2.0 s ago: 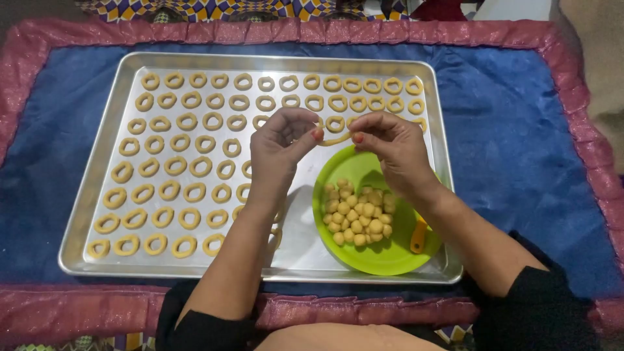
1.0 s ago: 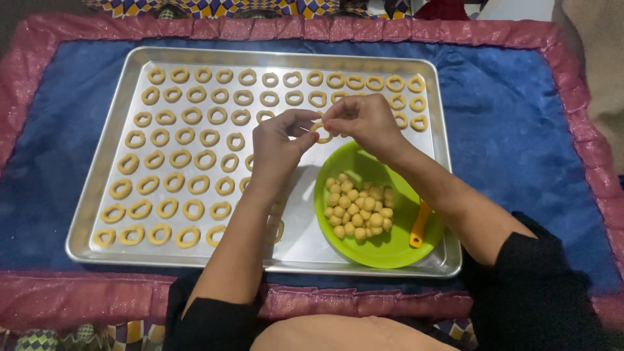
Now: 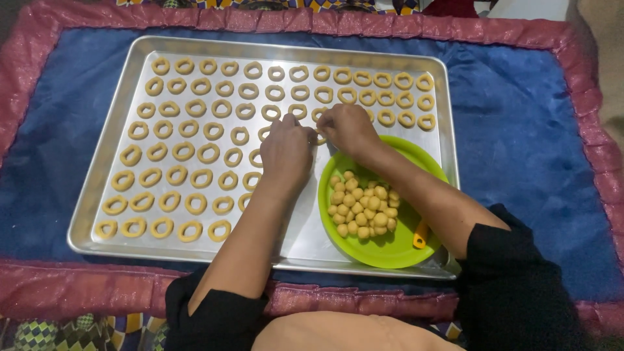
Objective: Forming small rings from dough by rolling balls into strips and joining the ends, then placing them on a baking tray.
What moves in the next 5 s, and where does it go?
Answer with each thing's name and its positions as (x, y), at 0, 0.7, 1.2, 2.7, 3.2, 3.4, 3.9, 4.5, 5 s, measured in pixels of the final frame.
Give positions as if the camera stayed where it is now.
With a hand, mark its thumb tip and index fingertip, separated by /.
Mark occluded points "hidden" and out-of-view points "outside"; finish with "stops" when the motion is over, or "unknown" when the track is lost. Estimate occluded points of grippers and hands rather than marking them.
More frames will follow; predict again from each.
piece of yellow dough: hidden hidden (343, 154) (308, 178) (330, 162) (309, 165) hidden hidden (323, 175)
left hand: (304, 143)/(313, 140) (301, 112)/(309, 92) (298, 107)/(351, 95) (258, 115)/(338, 89) (269, 113)/(357, 95) (263, 114)/(346, 92) (263, 118)/(344, 96) (266, 114)/(344, 95) (274, 118)/(358, 102)
right hand: (325, 130)/(320, 125) (350, 177)/(351, 172) (342, 155)/(340, 142) (308, 240)/(303, 166) (315, 204)/(334, 124) (318, 246)/(304, 169) (315, 226)/(316, 145) (314, 262)/(292, 185) (320, 228)/(310, 150)

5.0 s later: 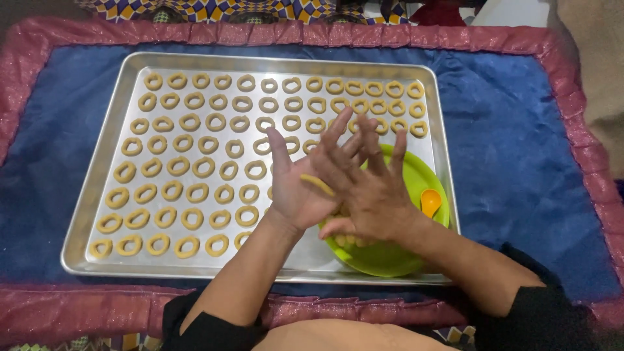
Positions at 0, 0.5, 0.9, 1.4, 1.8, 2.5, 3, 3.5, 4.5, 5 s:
piece of yellow dough: (317, 183) (307, 174) (307, 174) hidden hidden hidden (306, 175) (326, 176) (341, 143) (349, 143)
left hand: (268, 127)/(351, 110) (265, 125)/(343, 107) (265, 124)/(343, 106) (269, 124)/(351, 108) (265, 124)/(342, 106) (265, 124)/(342, 106) (268, 125)/(344, 110) (291, 127)/(362, 115) (322, 130)/(316, 119) (340, 148)/(341, 135)
right hand: (315, 236)/(303, 159) (303, 234)/(304, 158) (305, 233)/(302, 158) (319, 261)/(293, 185) (303, 248)/(296, 172) (305, 245)/(296, 169) (306, 239)/(305, 159) (319, 190)/(316, 166) (362, 140)/(356, 137) (358, 141)/(357, 129)

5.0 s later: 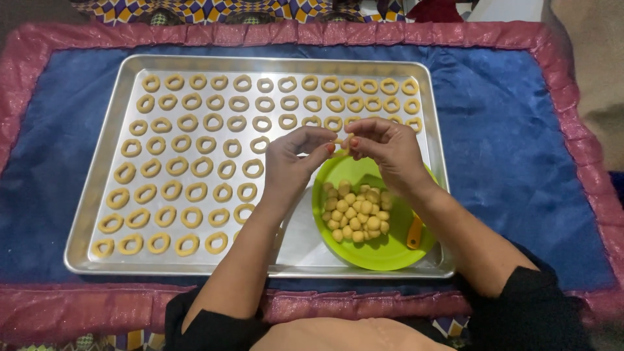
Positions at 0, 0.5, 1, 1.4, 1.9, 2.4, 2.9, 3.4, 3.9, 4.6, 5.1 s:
green plastic plate: (377, 206) (377, 206) (377, 207) (378, 208) (378, 207) (378, 207) (378, 207) (376, 207) (388, 186) (369, 185) (410, 170)
metal baking tray: (266, 165) (266, 165) (266, 165) (266, 165) (266, 165) (266, 165) (266, 165) (266, 165) (266, 162) (220, 168) (191, 170)
piece of yellow dough: (341, 143) (337, 147) (341, 137) (330, 141) (305, 172) (305, 168) hidden hidden hidden hidden (234, 172)
left hand: (333, 149)/(333, 136) (334, 149)/(335, 138) (320, 172)/(322, 161) (313, 179)/(313, 170) (280, 147)/(289, 132) (287, 151)/(296, 138) (308, 183)/(311, 177) (312, 185)/(310, 172) (313, 173)/(317, 152) (300, 177)/(303, 154) (337, 173)/(335, 154)
right hand: (350, 142)/(349, 129) (339, 148)/(341, 138) (342, 137)/(344, 130) (332, 139)/(333, 134) (308, 165)/(309, 161) (313, 158)/(311, 155) (402, 152)/(406, 148) (432, 148)/(446, 143) (438, 133)/(435, 131) (428, 119)/(403, 136) (443, 116)/(431, 105)

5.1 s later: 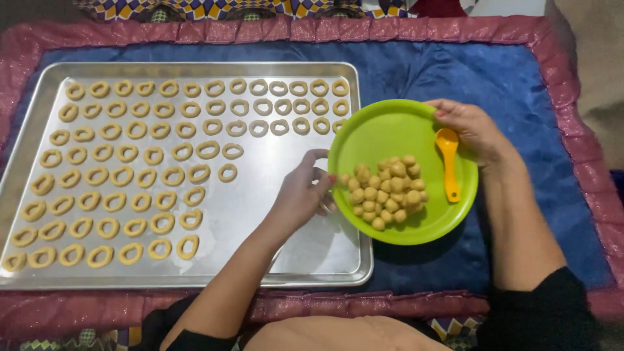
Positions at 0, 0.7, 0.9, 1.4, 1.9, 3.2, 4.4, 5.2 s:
green plastic plate: (403, 172) (426, 170) stops
piece of yellow dough: hidden hidden hidden (422, 159) (327, 160) hidden (325, 178) (314, 171)
left hand: (330, 175)/(328, 156) (378, 226)/(363, 165) (378, 227)/(363, 167) (398, 182)/(365, 133) (264, 132)/(336, 97) (268, 125)/(335, 104) (264, 125)/(348, 104) (263, 125)/(342, 105)
right hand: (438, 117)/(426, 106) (460, 123)/(460, 112) (427, 157)/(423, 144) (426, 159)/(426, 144) (315, 224)/(333, 140) (304, 256)/(298, 181) (323, 230)/(310, 154) (308, 228)/(306, 150)

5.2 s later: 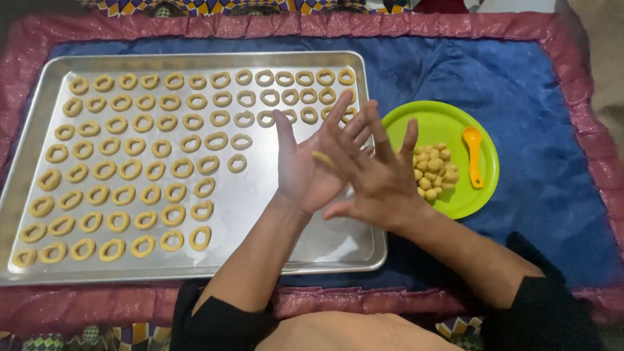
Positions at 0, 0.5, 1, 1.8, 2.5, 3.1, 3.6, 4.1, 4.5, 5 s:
piece of yellow dough: (324, 159) hidden hidden (318, 166) (323, 171) (329, 170) (335, 169) (361, 129) (348, 138) (369, 128)
left hand: (273, 113)/(353, 94) (277, 114)/(351, 95) (282, 112)/(353, 102) (281, 114)/(355, 101) (286, 114)/(365, 102) (282, 114)/(357, 100) (299, 118)/(371, 108) (364, 133)/(365, 130) (339, 118)/(332, 103) (352, 132)/(345, 122)
right hand: (317, 216)/(316, 138) (318, 234)/(309, 160) (322, 256)/(301, 183) (317, 227)/(313, 147) (323, 232)/(314, 154) (320, 233)/(310, 160) (327, 184)/(326, 157) (372, 141)/(364, 117) (364, 146)/(365, 134) (377, 125)/(371, 113)

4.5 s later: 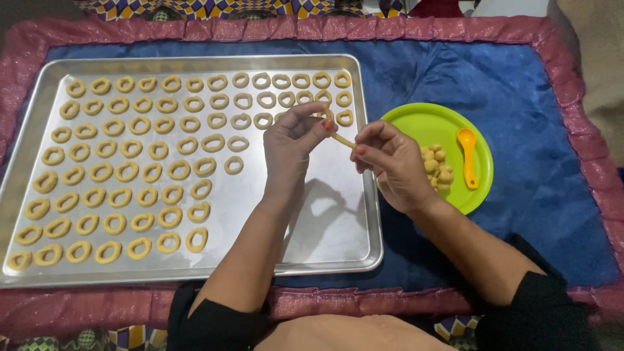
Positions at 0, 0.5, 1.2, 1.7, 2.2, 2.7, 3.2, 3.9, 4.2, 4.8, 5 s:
piece of yellow dough: (341, 138) (362, 129) (356, 144) (271, 178) (229, 194) stops
left hand: (333, 119)/(326, 104) (347, 133)/(340, 123) (350, 141)/(350, 129) (264, 175)/(262, 155) (226, 191)/(222, 175) (227, 174)/(226, 161) (360, 148)/(358, 133) (257, 129)/(328, 104) (254, 136)/(326, 98) (258, 136)/(330, 104) (258, 134)/(327, 106)
right hand: (358, 147)/(360, 135) (371, 126)/(365, 114) (349, 140)/(352, 130) (279, 166)/(279, 160) (237, 185)/(240, 179) (271, 158)/(268, 154) (394, 189)/(393, 176) (312, 235)/(309, 169) (305, 233)/(311, 155) (301, 230)/(315, 152) (295, 243)/(299, 167)

